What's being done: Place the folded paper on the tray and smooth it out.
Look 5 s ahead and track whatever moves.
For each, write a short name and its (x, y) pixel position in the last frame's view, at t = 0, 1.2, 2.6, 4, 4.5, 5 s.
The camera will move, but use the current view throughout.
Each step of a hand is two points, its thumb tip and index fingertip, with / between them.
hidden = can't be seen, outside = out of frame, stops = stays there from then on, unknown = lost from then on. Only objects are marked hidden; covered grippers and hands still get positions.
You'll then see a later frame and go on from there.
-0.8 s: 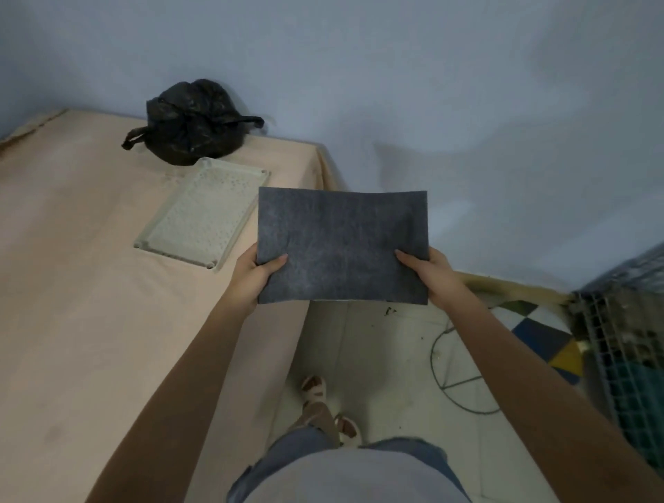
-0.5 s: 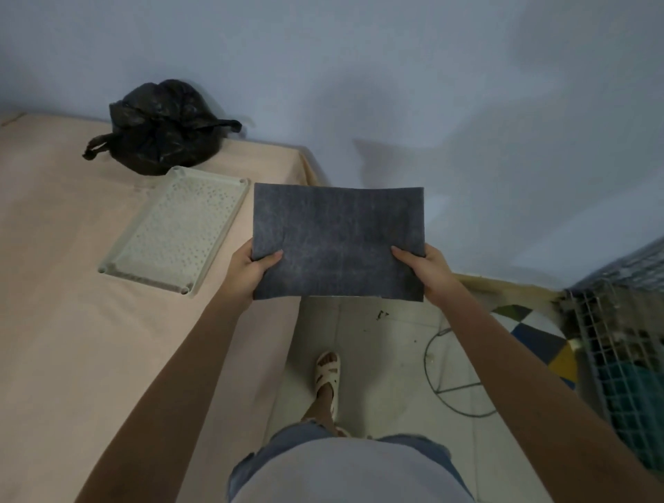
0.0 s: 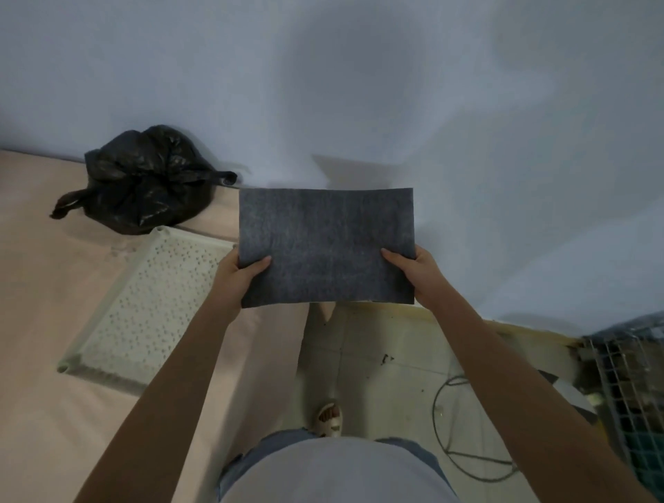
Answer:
dark gray folded paper: (327, 246) (163, 248) (167, 299) (161, 319) (153, 342) (146, 342)
off-white perforated plastic tray: (156, 309) (156, 309) (156, 309) (163, 321) (153, 345) (150, 342)
left hand: (270, 255)/(267, 244) (128, 296)/(109, 296) (157, 339)/(117, 336) (143, 334)/(122, 335) (114, 367)/(83, 382) (109, 367)/(75, 388)
right hand: (380, 249)/(383, 246) (195, 209)/(190, 206) (186, 261)/(183, 257) (181, 271)/(186, 268) (177, 287)/(183, 284) (130, 339)/(103, 317)

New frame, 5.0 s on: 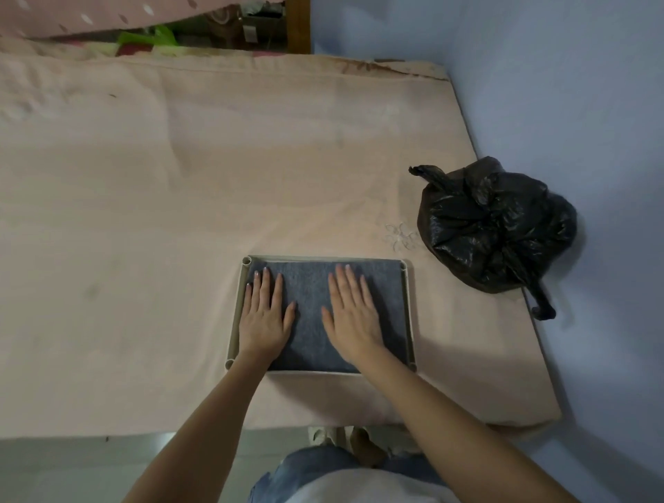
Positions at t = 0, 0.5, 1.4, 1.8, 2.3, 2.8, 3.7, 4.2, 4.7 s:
dark gray folded paper: (323, 315) (322, 316) (326, 315) (327, 314) (324, 315) (323, 316) (309, 305) (299, 280) (298, 277)
off-white perforated plastic tray: (323, 315) (323, 315) (323, 315) (323, 315) (323, 315) (323, 315) (310, 303) (300, 279) (299, 276)
left hand: (294, 300)/(274, 273) (294, 300)/(275, 272) (294, 284)/(267, 261) (320, 355)/(312, 296) (293, 358)/(293, 295) (271, 359)/(276, 294) (237, 314)/(219, 286) (231, 290)/(212, 264) (233, 288)/(211, 260)
right hand: (321, 303)/(335, 269) (352, 293)/(375, 267) (361, 293)/(383, 266) (326, 362)/(326, 290) (352, 362)/(355, 296) (376, 362)/(372, 301) (371, 311)/(391, 284) (353, 291)/(380, 264) (352, 290)/(377, 262)

